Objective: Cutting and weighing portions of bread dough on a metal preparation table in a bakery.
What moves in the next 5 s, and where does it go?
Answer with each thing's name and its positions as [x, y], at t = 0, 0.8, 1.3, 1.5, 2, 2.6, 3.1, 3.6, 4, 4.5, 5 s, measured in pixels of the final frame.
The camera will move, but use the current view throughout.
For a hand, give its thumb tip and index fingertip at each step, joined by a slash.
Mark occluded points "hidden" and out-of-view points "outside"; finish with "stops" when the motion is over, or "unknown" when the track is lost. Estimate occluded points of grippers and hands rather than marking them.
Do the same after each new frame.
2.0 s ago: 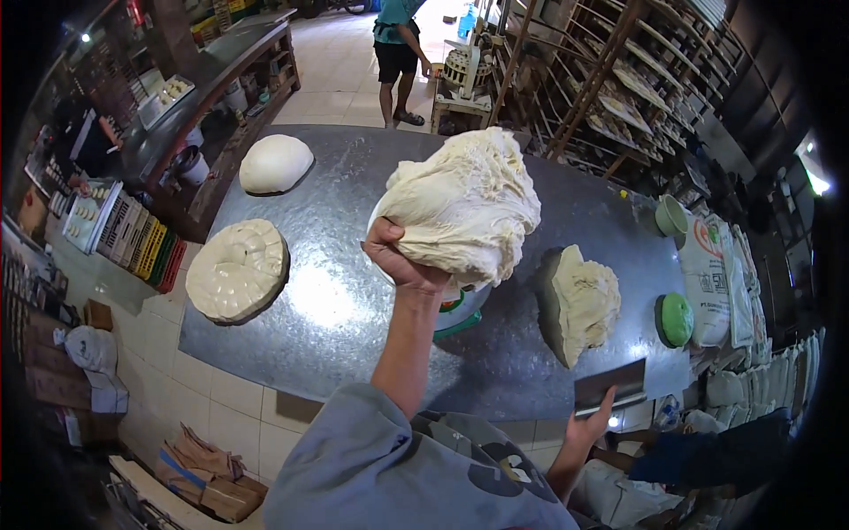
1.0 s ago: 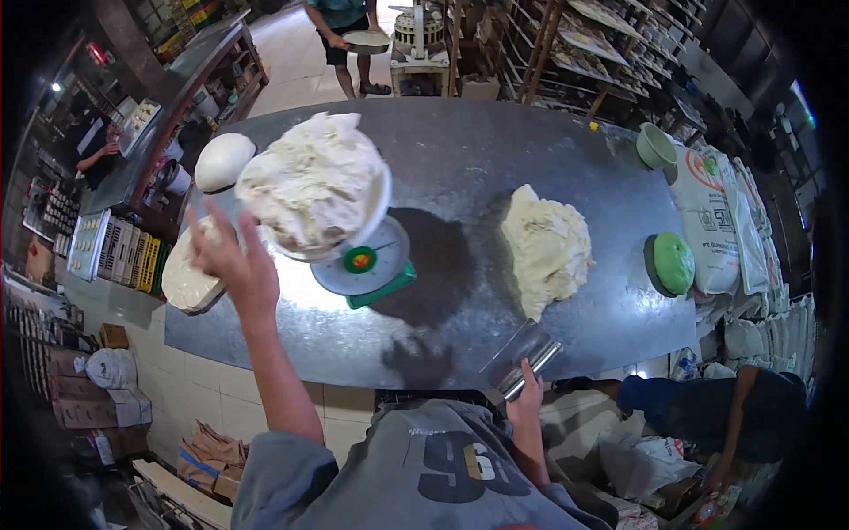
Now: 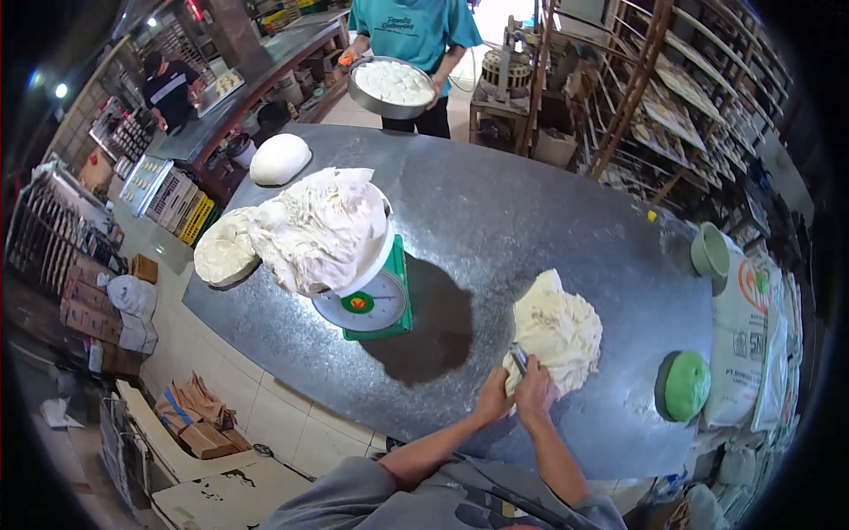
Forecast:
metal dough scraper: [520, 360] [511, 394] [510, 400] [520, 414] [534, 435] [484, 397] [504, 409] [502, 435] [522, 452] [527, 434] [508, 430]
small dough chunk: hidden [467, 409] [452, 391] [462, 398] [478, 396] [478, 397] [384, 396] hidden hidden hidden hidden
small dough wedge: hidden hidden hidden hidden hidden hidden [493, 388] [493, 388] [496, 388] [292, 199] hidden
left hand: [515, 391]/[508, 376] [458, 424]/[455, 408] [457, 390]/[437, 360] [467, 410]/[460, 383] [451, 418]/[436, 384] [464, 417]/[471, 396] [379, 405]/[376, 383] [310, 215]/[266, 162] [489, 411]/[496, 387] [291, 219]/[281, 198] [302, 167]/[305, 131]
right hand: [529, 368]/[530, 360] [509, 396]/[522, 385] [505, 404]/[518, 397] [510, 417]/[523, 412] [529, 440]/[549, 432] [479, 415]/[491, 405] [500, 408]/[516, 398] [499, 435]/[511, 430] [518, 452]/[529, 447] [526, 435]/[537, 430] [504, 435]/[515, 429]

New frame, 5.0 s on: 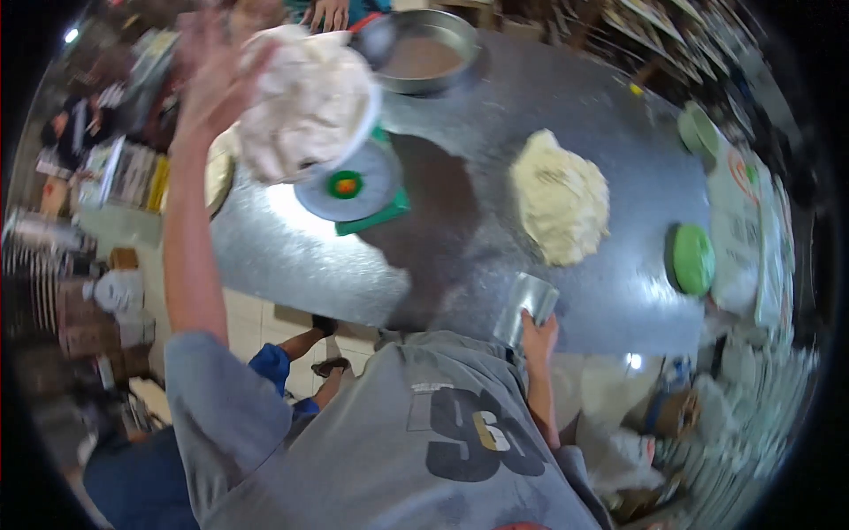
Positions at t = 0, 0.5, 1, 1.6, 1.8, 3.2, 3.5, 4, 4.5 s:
metal dough scraper: [527, 309] [552, 328] [579, 315] [496, 228] [488, 212] [509, 318] [505, 313] [550, 327] [556, 312]
rough pale yellow dough mound: [560, 199] [562, 202] [561, 213] [552, 218] stops
small dough strip: hidden hidden hidden hidden [475, 249] [266, 55] hidden hidden hidden
left hand: [259, 47]/[258, 9] [543, 142]/[529, 133] [513, 217]/[512, 213] [481, 263]/[473, 250] [472, 280]/[467, 261] [233, 35]/[245, 34] [200, 60]/[188, 45] [427, 324]/[395, 279] [434, 330]/[394, 279]
right hand: [524, 314]/[534, 307] [552, 327]/[560, 323] [578, 315]/[588, 310] [510, 244]/[511, 230] [502, 227]/[502, 214] [506, 315]/[517, 319] [501, 316]/[514, 316] [553, 323]/[557, 319] [556, 310]/[559, 306]

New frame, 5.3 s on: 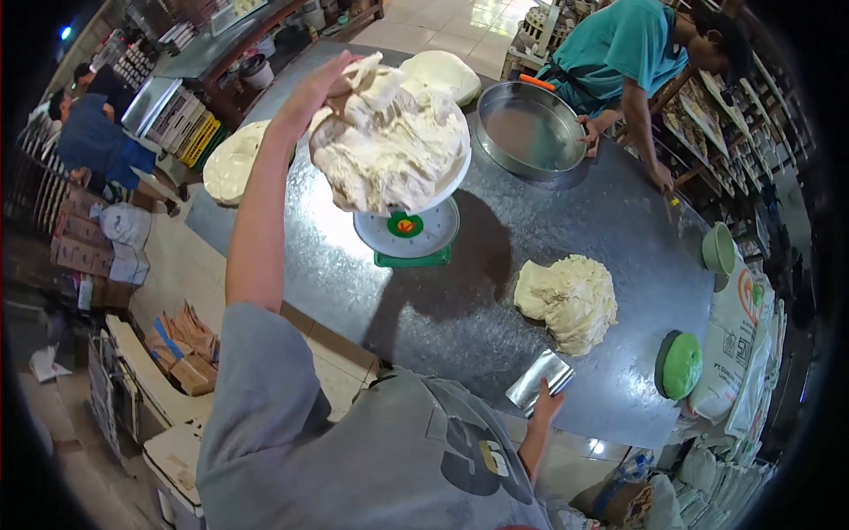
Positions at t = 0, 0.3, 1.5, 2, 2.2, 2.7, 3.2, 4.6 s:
metal dough scraper: [539, 382] [520, 380] [551, 263] [554, 258] [573, 297] [535, 271] [524, 342] [535, 352]
medium dough piece: hidden hidden hidden hidden hidden [484, 329] [465, 344] [418, 209]
left hand: [346, 57]/[365, 60] [383, 111]/[376, 85] [526, 298]/[529, 279] [494, 339]/[490, 322] [525, 316]/[532, 272] [462, 354]/[467, 333] [448, 377]/[449, 347] [398, 248]/[366, 181]
right hand: [543, 380]/[549, 379] [523, 377]/[528, 377] [552, 286]/[558, 276] [554, 281]/[562, 267] [564, 319]/[582, 300] [535, 292]/[542, 284] [508, 354]/[521, 348] [529, 357]/[538, 355]

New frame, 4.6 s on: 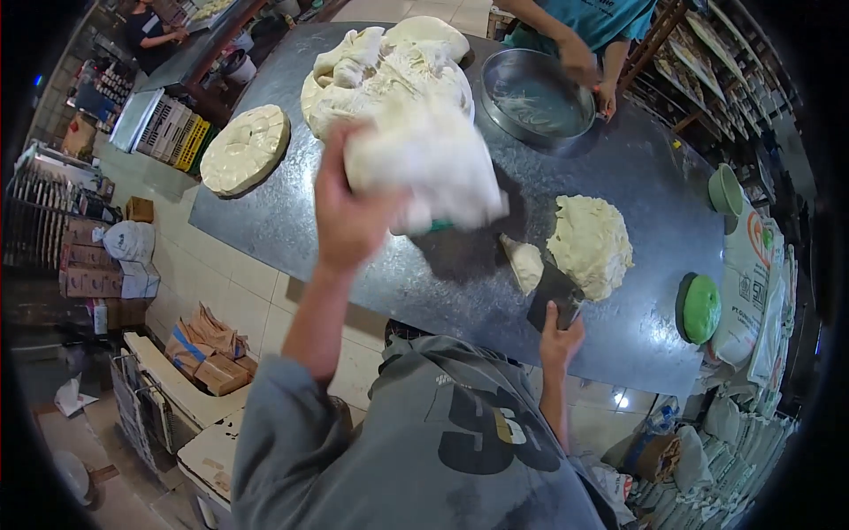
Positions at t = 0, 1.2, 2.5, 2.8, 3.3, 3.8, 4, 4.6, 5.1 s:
metal dough scraper: [557, 298] [575, 331] [593, 317] [612, 218] [567, 205] [551, 263] [552, 259] [528, 269] [497, 261]
medium dough piece: [424, 162] [369, 75] hidden hidden hidden hidden hidden hidden hidden
small dough chunk: hidden hidden hidden hidden [531, 288] [532, 270] [499, 316] [510, 277] [493, 293]
left hand: [412, 190]/[372, 127] [525, 280]/[531, 264] [573, 222]/[579, 193] [571, 242]/[571, 221] [530, 318]/[525, 301] [521, 300]/[532, 280] [495, 325]/[493, 307] [514, 297]/[499, 260] [493, 303]/[487, 289]
right hand: [552, 303]/[561, 301] [573, 334]/[580, 329] [593, 319]/[611, 309] [615, 225]/[621, 219] [566, 220]/[576, 214] [550, 277]/[559, 261] [551, 265]/[560, 253] [538, 285]/[542, 274] [503, 273]/[510, 262]

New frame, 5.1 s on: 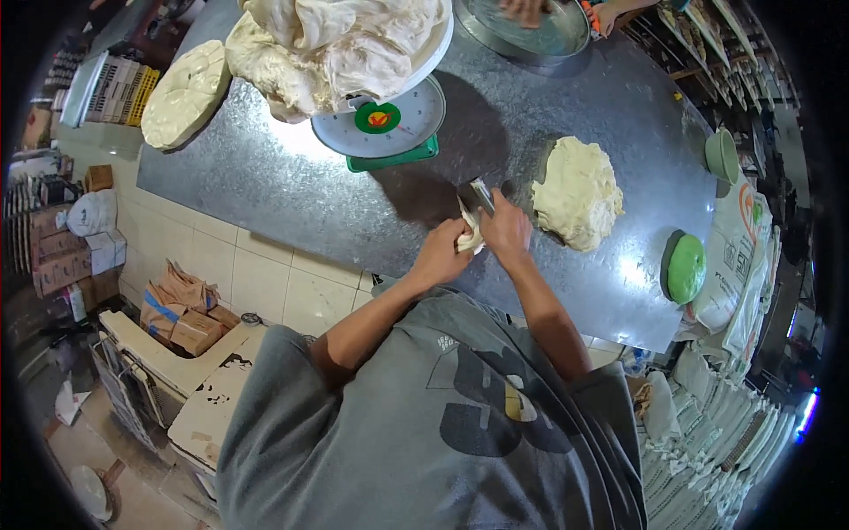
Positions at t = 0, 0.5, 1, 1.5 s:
metal dough scraper: [476, 197] [505, 258] [536, 280] [540, 293]
small dough chunk: [470, 233] [364, 90] outside hidden
left hand: [470, 246]/[464, 231] [339, 106]/[267, 36] outside [474, 236]/[483, 199]
right hand: [482, 212]/[490, 199] [505, 263]/[514, 262] [534, 280]/[541, 277] [539, 292]/[546, 288]

